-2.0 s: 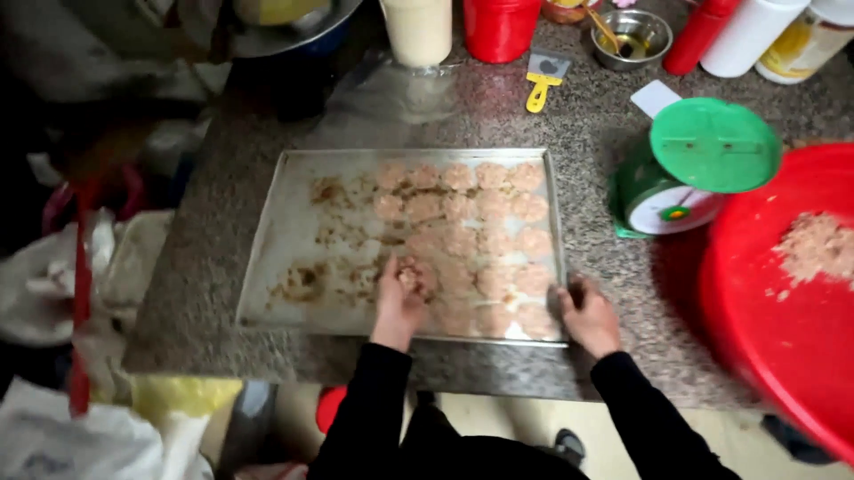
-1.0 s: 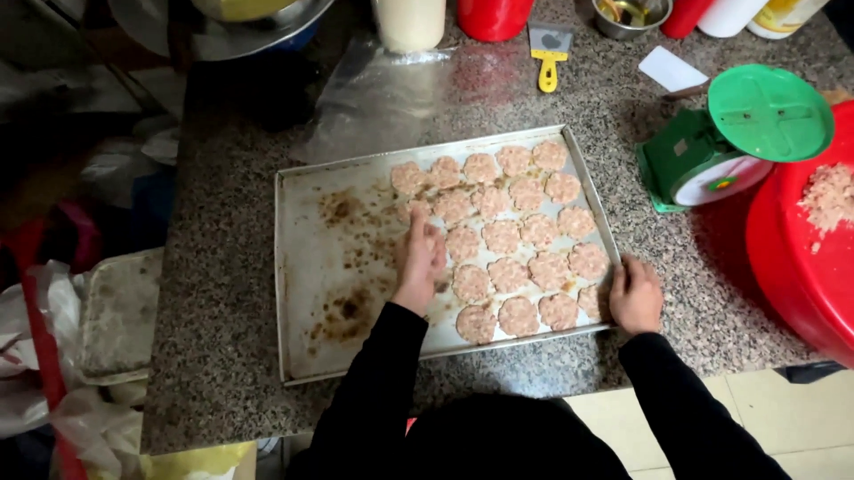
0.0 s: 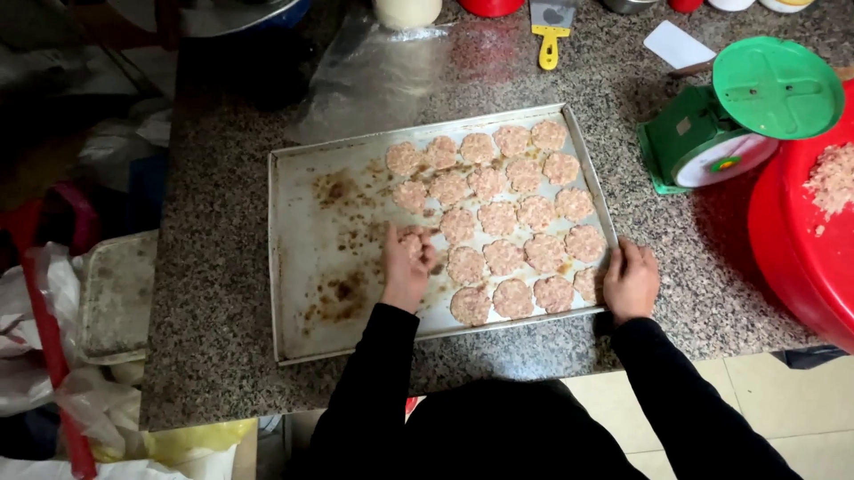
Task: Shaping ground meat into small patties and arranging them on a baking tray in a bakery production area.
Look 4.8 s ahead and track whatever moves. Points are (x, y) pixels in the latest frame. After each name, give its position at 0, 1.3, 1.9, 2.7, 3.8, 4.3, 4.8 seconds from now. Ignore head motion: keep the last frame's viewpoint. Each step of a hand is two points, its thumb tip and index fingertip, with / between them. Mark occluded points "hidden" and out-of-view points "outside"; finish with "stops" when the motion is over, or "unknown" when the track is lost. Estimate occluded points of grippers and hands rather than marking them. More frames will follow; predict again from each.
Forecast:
ground meat portion: (412, 245) (417, 229) hidden hidden hidden (417, 231) (420, 230)
left hand: (391, 221)/(416, 234) (435, 231)/(432, 211) (449, 254)/(432, 225) (448, 251)/(432, 219) (437, 243)/(433, 217) (442, 253)/(431, 218) (407, 221)/(398, 199)

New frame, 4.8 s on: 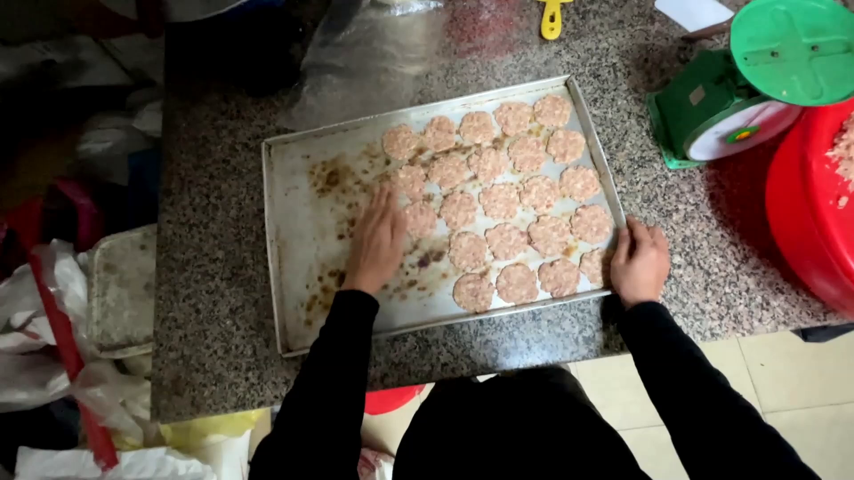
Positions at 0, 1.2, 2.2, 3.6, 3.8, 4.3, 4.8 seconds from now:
ground meat portion: hidden hidden hidden outside (848, 61) (833, 66) (819, 69)
left hand: (404, 213)/(395, 189) (427, 243)/(421, 213) outside outside outside/(847, 59) (827, 55)/(795, 49) outside
right hand: (624, 232)/(626, 221) (624, 231)/(627, 220) outside outside outside outside outside

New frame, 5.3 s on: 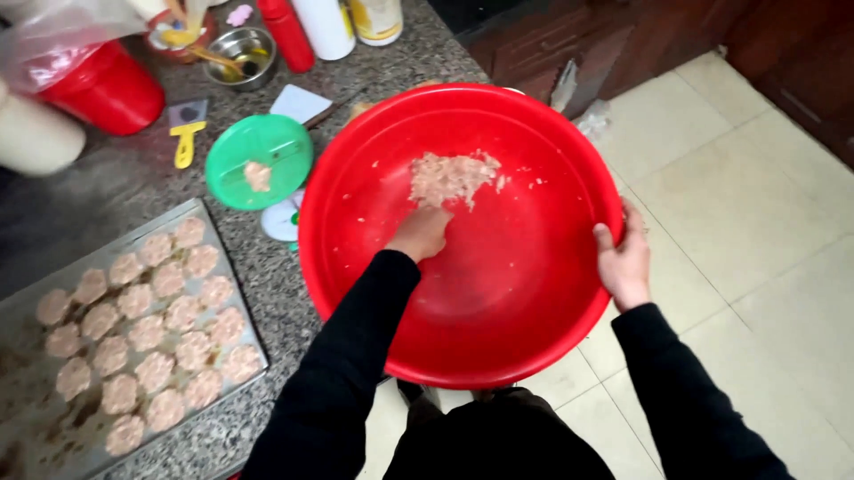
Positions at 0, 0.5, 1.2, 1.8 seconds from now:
left hand: (442, 238)/(447, 224) (522, 139)/(531, 160) (463, 244)/(467, 240) (467, 233)/(473, 226)
right hand: (598, 224)/(619, 197) (578, 249)/(587, 227) (595, 230)/(618, 206) (595, 232)/(615, 206)

